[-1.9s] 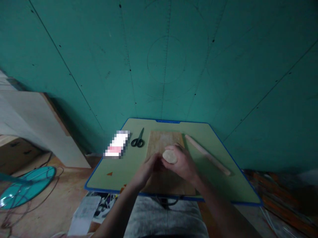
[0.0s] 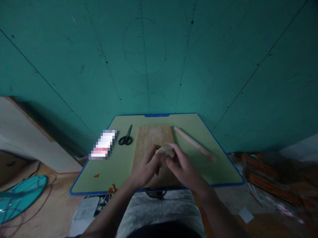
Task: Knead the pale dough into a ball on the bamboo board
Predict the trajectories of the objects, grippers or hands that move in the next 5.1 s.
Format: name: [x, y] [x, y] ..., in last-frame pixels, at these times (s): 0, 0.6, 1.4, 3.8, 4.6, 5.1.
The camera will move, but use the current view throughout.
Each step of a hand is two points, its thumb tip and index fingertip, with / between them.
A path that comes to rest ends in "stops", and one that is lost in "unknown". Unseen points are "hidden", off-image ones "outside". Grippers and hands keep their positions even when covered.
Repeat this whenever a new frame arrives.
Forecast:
pale dough lump: [165, 153] [158, 154] [157, 158] [155, 142] stops
yellow and navy plastic bottle: hidden hidden hidden [200, 232] [153, 223] [134, 234]
white bottle cap: hidden hidden hidden [245, 221] [183, 186] [174, 194]
left hand: [161, 147]/[163, 154] [153, 149]/[155, 155] [157, 158]/[156, 160] outside/[178, 203] outside/[156, 212] outside/[141, 230]
right hand: [166, 158]/[165, 146] [160, 149]/[157, 149] [159, 144]/[159, 155] [236, 207]/[225, 203] [182, 168]/[169, 163] [173, 204]/[160, 189]

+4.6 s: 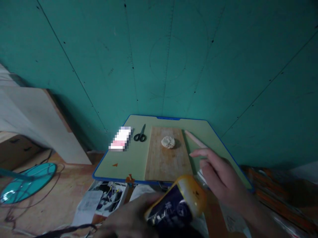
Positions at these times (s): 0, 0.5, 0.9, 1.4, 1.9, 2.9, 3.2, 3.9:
yellow and navy plastic bottle: [174, 206] [159, 212] [144, 167] [140, 148] [142, 129] [143, 129] [154, 149] [152, 178]
white bottle cap: [203, 177] [195, 183] [186, 160] [189, 156] [193, 160] [198, 152] [190, 148] [194, 183]
left hand: outside/[172, 202] [136, 234]/[160, 214] [131, 169]/[137, 157] [136, 145]/[140, 143] [146, 128]/[145, 127] [143, 126]/[145, 125] [148, 144]/[154, 144] [152, 178]/[154, 171]
right hand: [202, 162]/[190, 158] [193, 191]/[182, 178] [184, 159]/[181, 158] [186, 160]/[183, 151] [191, 162]/[190, 157] [195, 154]/[196, 149] [188, 152]/[188, 144] [194, 173]/[185, 166]

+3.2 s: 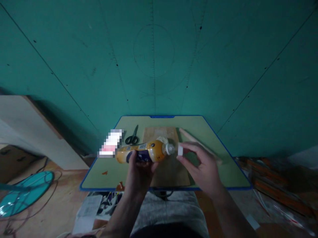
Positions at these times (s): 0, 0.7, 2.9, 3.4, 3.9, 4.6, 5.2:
yellow and navy plastic bottle: [144, 153] [141, 188] hidden hidden hidden hidden hidden
white bottle cap: [180, 151] [186, 190] hidden hidden hidden hidden hidden
left hand: [137, 149]/[144, 147] [140, 188]/[145, 178] [159, 222]/[162, 213] [144, 185]/[155, 187] [153, 138]/[154, 137] [157, 149]/[160, 142] [160, 148]/[160, 144]
right hand: [179, 155]/[179, 147] [186, 179]/[177, 170] [194, 181]/[197, 191] unknown

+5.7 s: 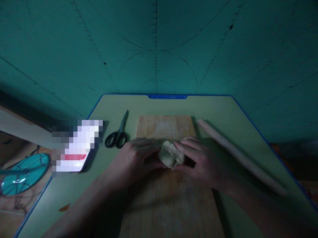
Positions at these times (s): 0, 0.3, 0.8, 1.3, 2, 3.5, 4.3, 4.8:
pale dough lump: [171, 154] [170, 156] [170, 157] [172, 159] [175, 163] [171, 154] [174, 170] [177, 170]
left hand: [166, 164]/[164, 151] [165, 170]/[168, 140] [170, 174]/[168, 141] [171, 176]/[171, 148] [171, 174]/[173, 153] [171, 161]/[165, 146] [180, 168]/[178, 164] [176, 165]/[176, 170]
right hand: [171, 165]/[168, 146] [173, 166]/[165, 143] [174, 167]/[168, 143] [174, 177]/[171, 144] [176, 173]/[172, 155] [173, 169]/[177, 142] [171, 176]/[166, 150] [168, 182]/[167, 155]

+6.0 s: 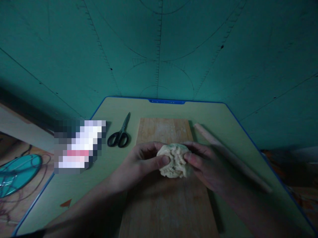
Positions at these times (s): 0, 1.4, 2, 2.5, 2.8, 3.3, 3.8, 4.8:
pale dough lump: [174, 161] [171, 147] [168, 150] [169, 151] [171, 148] [171, 159] [171, 145] [167, 146]
left hand: [170, 159]/[171, 157] [172, 157]/[170, 141] [164, 150]/[167, 143] [170, 165]/[170, 141] [174, 157]/[172, 141] [147, 136]/[144, 125] [148, 135]/[149, 130] [139, 129]/[141, 125]
right hand: [182, 155]/[175, 152] [175, 143]/[171, 141] [174, 146]/[167, 138] [177, 148]/[169, 137] [172, 141]/[167, 138] [164, 140]/[175, 150] [161, 133]/[165, 137] [159, 142]/[160, 144]

